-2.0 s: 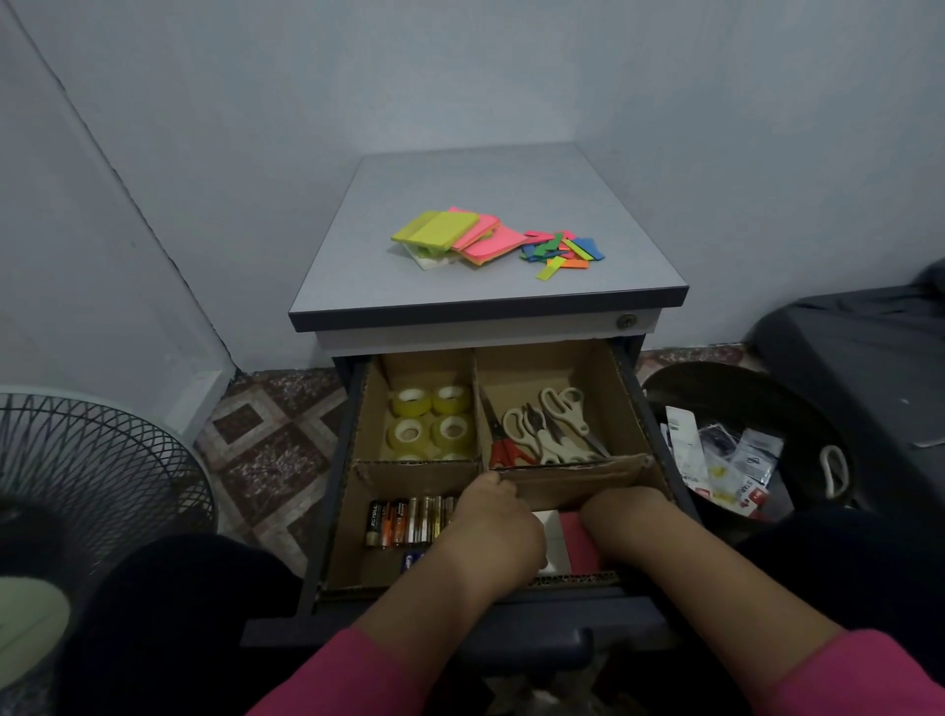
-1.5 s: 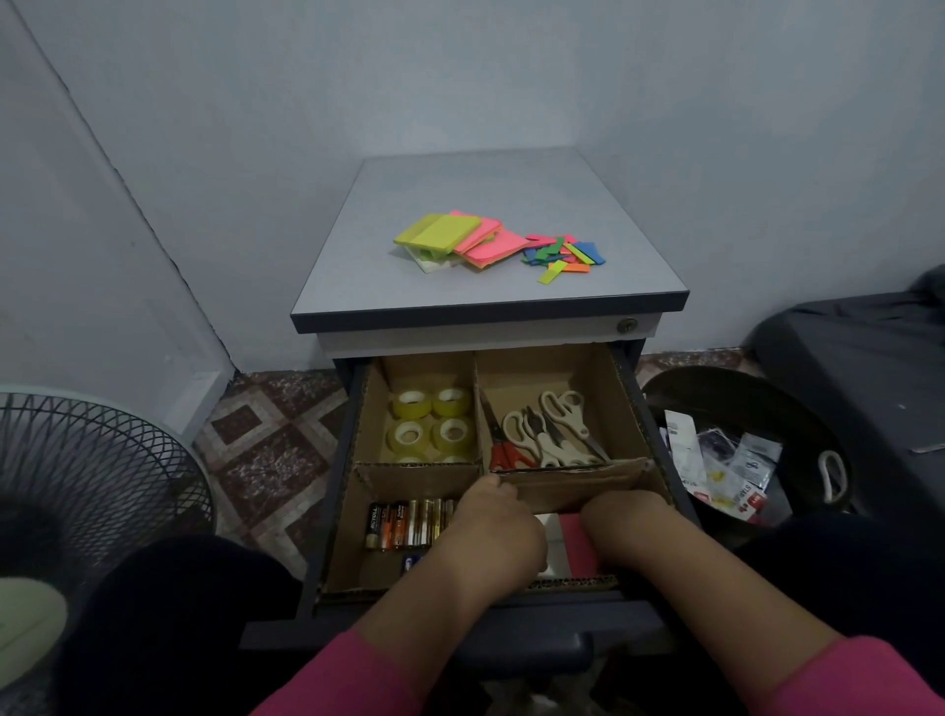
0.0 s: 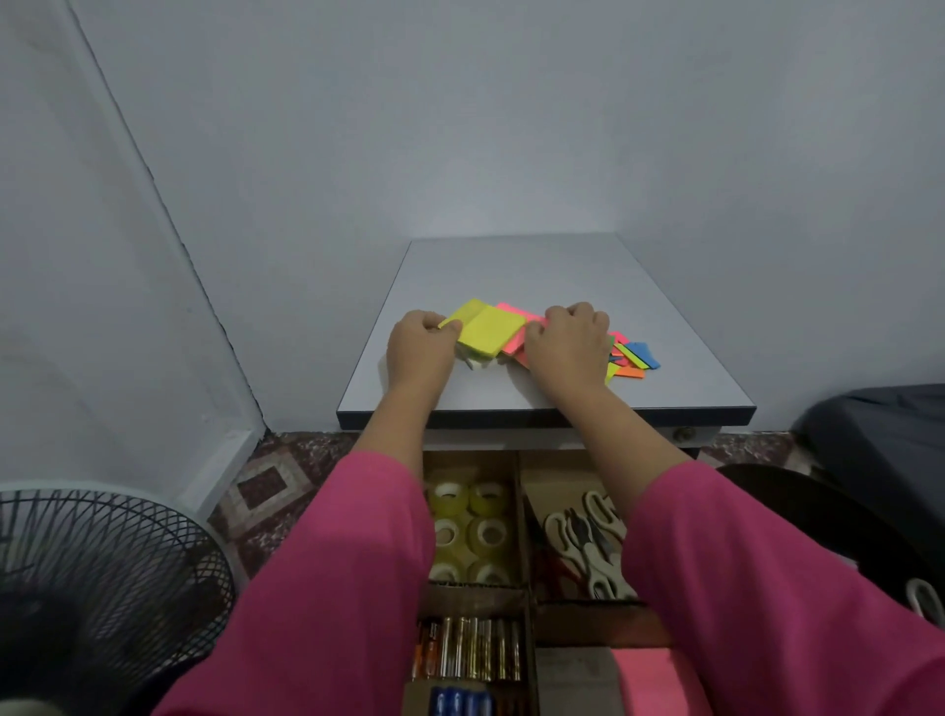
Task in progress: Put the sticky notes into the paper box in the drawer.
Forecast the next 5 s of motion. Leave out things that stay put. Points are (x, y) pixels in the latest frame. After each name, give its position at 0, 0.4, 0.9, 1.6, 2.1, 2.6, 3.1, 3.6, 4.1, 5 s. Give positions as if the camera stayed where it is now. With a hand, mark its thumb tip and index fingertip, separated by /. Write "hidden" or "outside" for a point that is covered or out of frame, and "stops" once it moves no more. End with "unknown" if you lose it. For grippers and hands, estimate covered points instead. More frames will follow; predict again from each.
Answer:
yellow sticky note pad: (483, 325) (461, 326) (457, 329) (440, 321) (438, 322) (456, 324) (537, 405) (581, 669) (585, 684) (593, 683)
pink sticky note pad: (518, 325) (516, 319) (515, 327) (501, 327) (517, 311) (547, 344) (623, 458) (674, 683) (663, 686) (632, 679)
left hand: (454, 319)/(446, 322) (415, 317)/(420, 318) (409, 318)/(414, 320) (388, 318)/(397, 319) (385, 319)/(392, 320) (414, 313)/(417, 314) (496, 393)/(496, 384) (559, 637)/(567, 625) (550, 645)/(561, 654) (556, 673)/(564, 693)
right hand: (543, 317)/(551, 328) (535, 314)/(550, 304) (539, 326)/(541, 291) (494, 353)/(482, 289) (492, 319)/(518, 250) (558, 317)/(546, 310) (627, 422)/(615, 414) (695, 647)/(649, 638) (701, 629)/(671, 628) (661, 688)/(650, 669)

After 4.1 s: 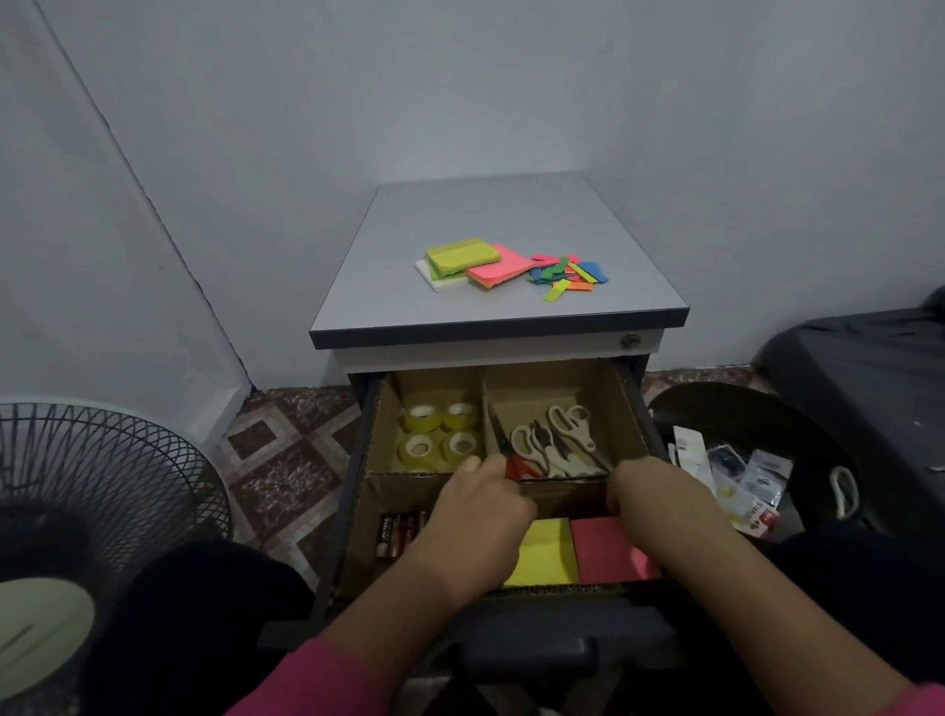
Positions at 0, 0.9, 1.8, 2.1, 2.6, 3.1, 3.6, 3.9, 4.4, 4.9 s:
pink sticky note pad: (608, 551) (587, 556) (615, 558) (615, 558) (615, 558) (615, 558) (615, 558) (615, 558) hidden hidden
yellow sticky note pad: (462, 255) (462, 255) (462, 255) (465, 252) (456, 251) (439, 246) (462, 279) (534, 481) (541, 549) (548, 545)
pink sticky note pad: (501, 266) (501, 266) (501, 266) (492, 267) (494, 260) (490, 249) (549, 299) (613, 470) (612, 546) (591, 552)
left hand: (506, 513)/(517, 521) (513, 537)/(522, 556) (412, 269)/(422, 261) (432, 236)/(431, 268) (429, 250)/(421, 242) (418, 231)/(399, 229) (435, 263)/(423, 258) (508, 454)/(494, 445) (523, 512)/(523, 517) (568, 545)/(518, 554)
right hand: (636, 495)/(613, 500) (607, 551)/(600, 542) (514, 264)/(506, 262) (515, 246)/(519, 247) (506, 258)/(514, 253) (517, 230)/(506, 215) (574, 263)/(552, 255) (623, 430)/(593, 432) (627, 499)/(595, 505) (619, 541)/(610, 544)

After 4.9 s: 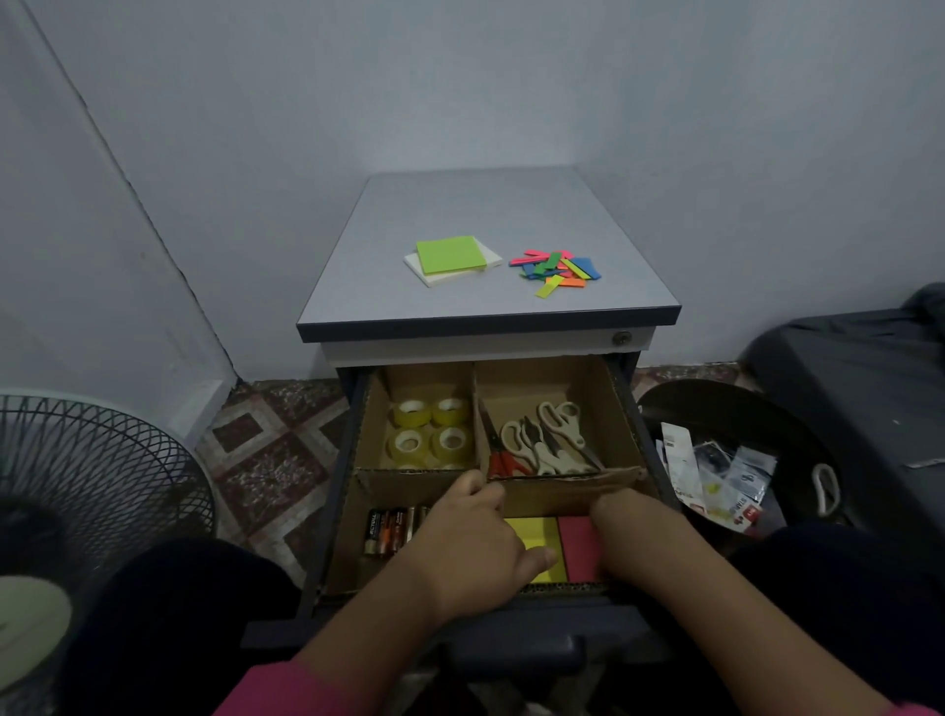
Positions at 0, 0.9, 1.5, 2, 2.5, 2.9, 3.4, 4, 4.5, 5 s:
green sticky note pad: (450, 254) (450, 254) (450, 254) (440, 252) (444, 248) (440, 228) (516, 321) (608, 535) (597, 542) (592, 532)
white sticky note pad: (449, 272) (449, 272) (449, 272) (449, 272) (425, 273) (396, 237) (435, 300) (497, 434) (502, 442) (503, 444)
left hand: (557, 542)/(507, 550) (547, 545)/(494, 552) (458, 358)/(468, 342) (384, 273)/(387, 282) (402, 247)/(394, 253) (375, 239)/(368, 235) (394, 311)/(388, 304) (445, 423)/(445, 416) (448, 428)/(448, 419) (450, 429)/(449, 423)
right hand: (608, 538)/(599, 541) (598, 535)/(591, 529) (520, 376)/(516, 383) (457, 248)/(465, 249) (442, 254)/(483, 244) (451, 242)/(454, 236) (557, 322)/(539, 309) (621, 490)/(608, 492) (618, 495)/(617, 502) (613, 497)/(588, 484)

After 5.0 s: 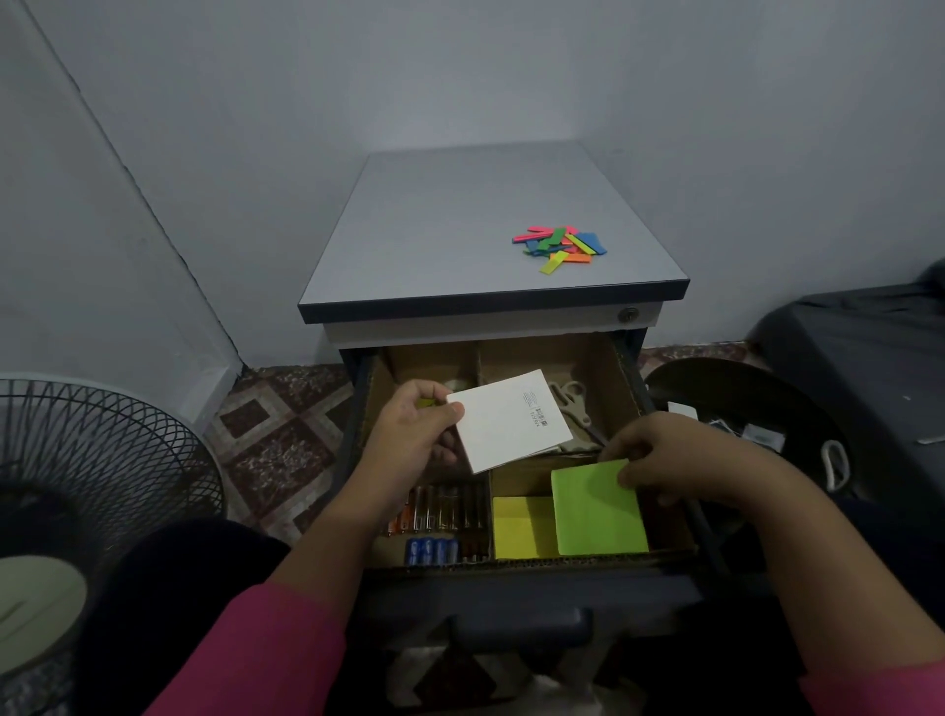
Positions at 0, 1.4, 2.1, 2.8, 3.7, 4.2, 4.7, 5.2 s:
green sticky note pad: (598, 508) (603, 513) (594, 523) (585, 522) (588, 522) hidden hidden hidden
white sticky note pad: (508, 421) (506, 420) (507, 418) (508, 419) (512, 422) (577, 504) (549, 516) (554, 523)
left hand: (454, 408)/(454, 402) (454, 408)/(452, 398) (453, 407)/(451, 399) (453, 409)/(453, 403) (457, 414)/(457, 408) (525, 466)/(528, 460) (507, 458)/(521, 455) (511, 515)/(531, 530)
right hand: (619, 473)/(594, 461) (635, 467)/(616, 467) (622, 480)/(605, 480) (555, 517)/(587, 502) (584, 523)/(583, 527) (629, 488)/(609, 478) (594, 516)/(594, 517) (586, 542)/(590, 505)

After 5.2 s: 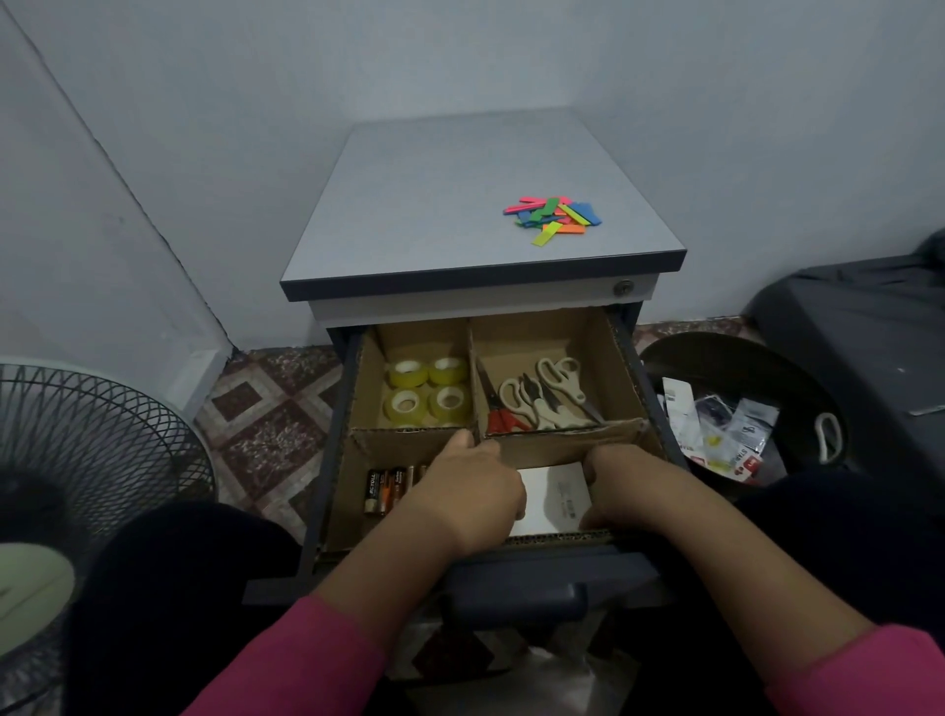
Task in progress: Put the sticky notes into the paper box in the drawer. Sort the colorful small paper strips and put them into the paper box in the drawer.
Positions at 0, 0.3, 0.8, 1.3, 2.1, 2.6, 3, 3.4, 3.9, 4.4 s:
pile of colorful paper strips: (554, 217) (554, 217) (554, 217) (551, 212) (479, 181) (463, 186) (476, 182) stops
green paper strip: hidden hidden hidden hidden hidden (456, 182) (472, 211) stops
green paper strip: hidden hidden hidden hidden hidden hidden (481, 180) (482, 171) (475, 224) (475, 224)
green paper strip: hidden hidden hidden hidden hidden hidden hidden hidden (455, 171) (463, 213)
left hand: (504, 493)/(525, 507) (506, 494)/(530, 501) (523, 410)/(547, 412) (535, 240)/(492, 201) (467, 183)/(463, 181) (438, 181)/(446, 196) (448, 200)/(449, 214) (452, 188)/(462, 190) (450, 182)/(453, 179) (467, 190)/(476, 188)
right hand: (580, 518)/(584, 481) (579, 513)/(580, 473) (562, 405)/(558, 385) (553, 237)/(593, 220) (492, 194)/(496, 171) (479, 172)/(477, 182) (480, 177)/(485, 191) (493, 150)/(490, 164) (475, 169)/(477, 175) (500, 179)/(496, 185)

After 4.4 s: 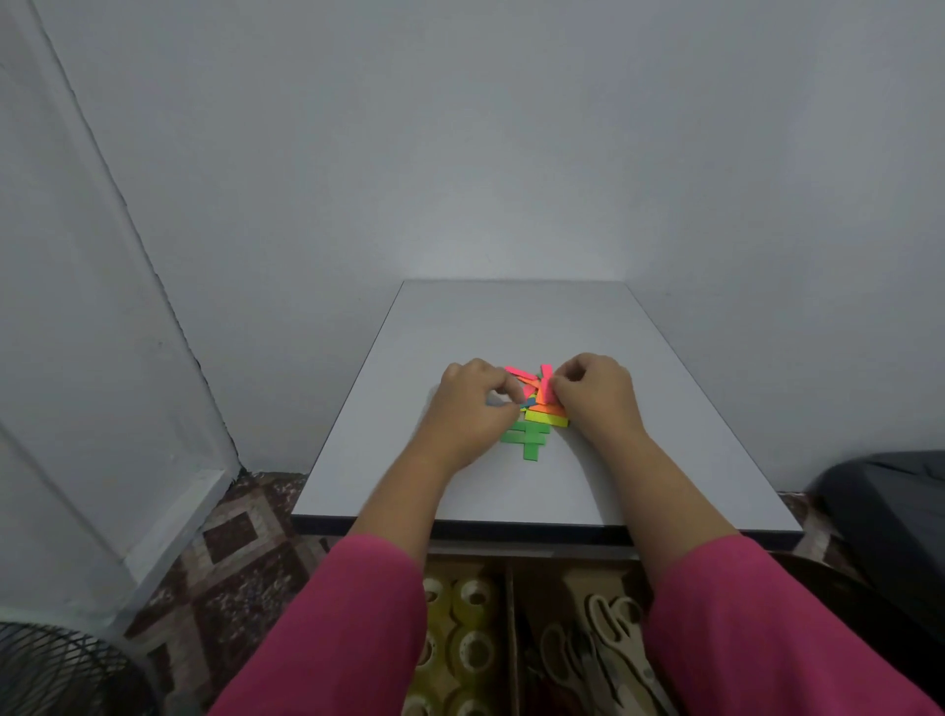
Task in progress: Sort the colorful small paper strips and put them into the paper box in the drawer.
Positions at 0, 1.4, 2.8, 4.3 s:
green paper strip: hidden (542, 365) (540, 427) hidden
left hand: (523, 403)/(533, 401) (507, 398)/(527, 402) (515, 387)/(519, 388) (496, 392)/(518, 398)
right hand: (556, 379)/(551, 385) (553, 370)/(549, 369) (557, 389)/(555, 389) (542, 408)/(542, 410)

